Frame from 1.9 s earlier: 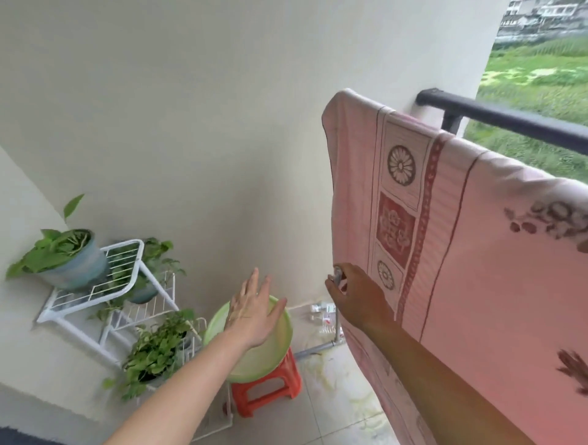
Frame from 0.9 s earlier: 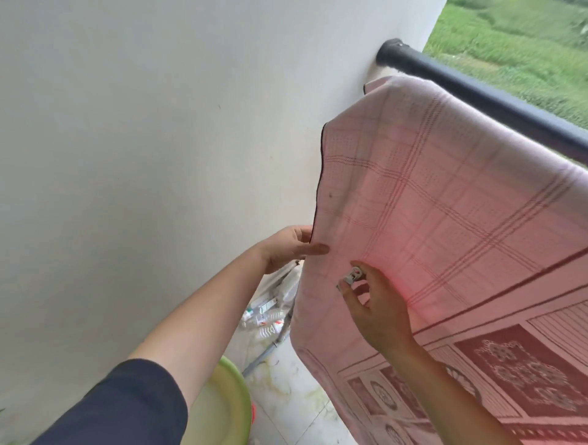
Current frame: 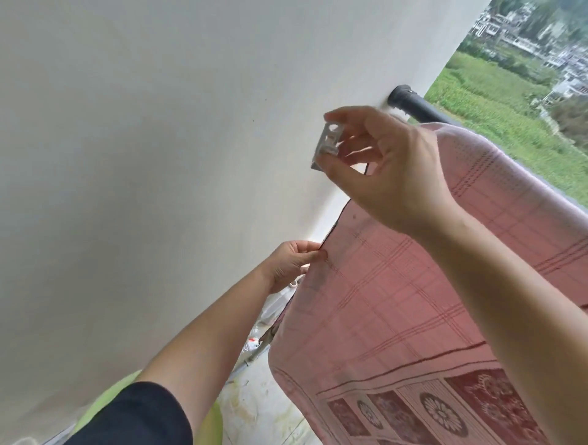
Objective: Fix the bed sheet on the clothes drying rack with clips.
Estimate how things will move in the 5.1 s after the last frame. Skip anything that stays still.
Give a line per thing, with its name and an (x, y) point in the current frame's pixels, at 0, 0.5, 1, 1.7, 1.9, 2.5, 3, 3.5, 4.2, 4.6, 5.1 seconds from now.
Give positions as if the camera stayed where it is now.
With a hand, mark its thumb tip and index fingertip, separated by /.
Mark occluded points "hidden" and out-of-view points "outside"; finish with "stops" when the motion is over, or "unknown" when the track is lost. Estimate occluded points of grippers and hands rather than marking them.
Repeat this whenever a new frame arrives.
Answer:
gray clothes clip: (327, 146) (328, 201) (332, 208) (331, 216) stops
left hand: (325, 254)/(329, 252) (335, 233)/(339, 232) (330, 234)/(335, 234) (330, 236)/(333, 238) (299, 230)/(299, 240) (384, 407)/(367, 366) outside unknown
right hand: (324, 151)/(329, 120) (317, 194)/(315, 184) (319, 199)/(317, 192) (306, 215)/(304, 179) (313, 190)/(311, 170) outside/(443, 434) outside unknown

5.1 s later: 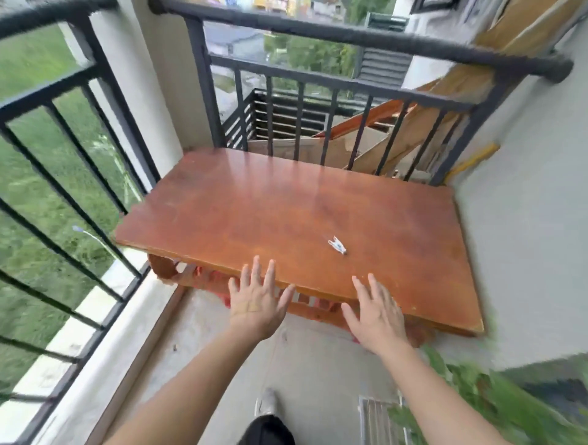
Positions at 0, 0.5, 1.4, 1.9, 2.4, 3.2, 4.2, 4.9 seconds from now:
gray clothes clip: (337, 245) (337, 245) (253, 219) (83, 341) outside hidden hidden hidden
left hand: (291, 285)/(270, 259) (292, 251)/(275, 241) (212, 223)/(194, 220) (29, 422)/outside unknown
right hand: (346, 303)/(358, 276) (330, 253)/(337, 235) (253, 221)/(247, 214) (92, 350)/(65, 351) unknown

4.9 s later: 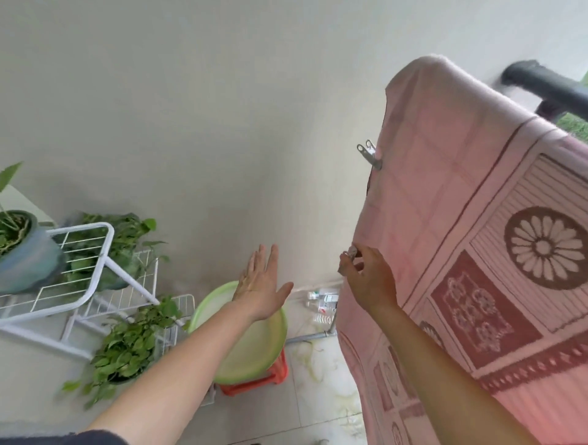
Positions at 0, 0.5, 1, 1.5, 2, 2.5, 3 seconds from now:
gray clothes clip: (349, 258) (350, 254) (346, 266) (336, 256) (330, 241) (338, 260) (340, 266)
left hand: (290, 280)/(272, 243) (319, 270)/(312, 243) (345, 287)/(353, 259) (343, 273)/(345, 272) (343, 272)/(344, 272) (344, 271)/(343, 274) (340, 273)/(337, 274)
right hand: (345, 254)/(348, 250) (352, 250)/(357, 246) (346, 265)/(355, 258) (335, 254)/(342, 246) (324, 234)/(330, 232) (334, 253)/(334, 251) (332, 256)/(344, 252)

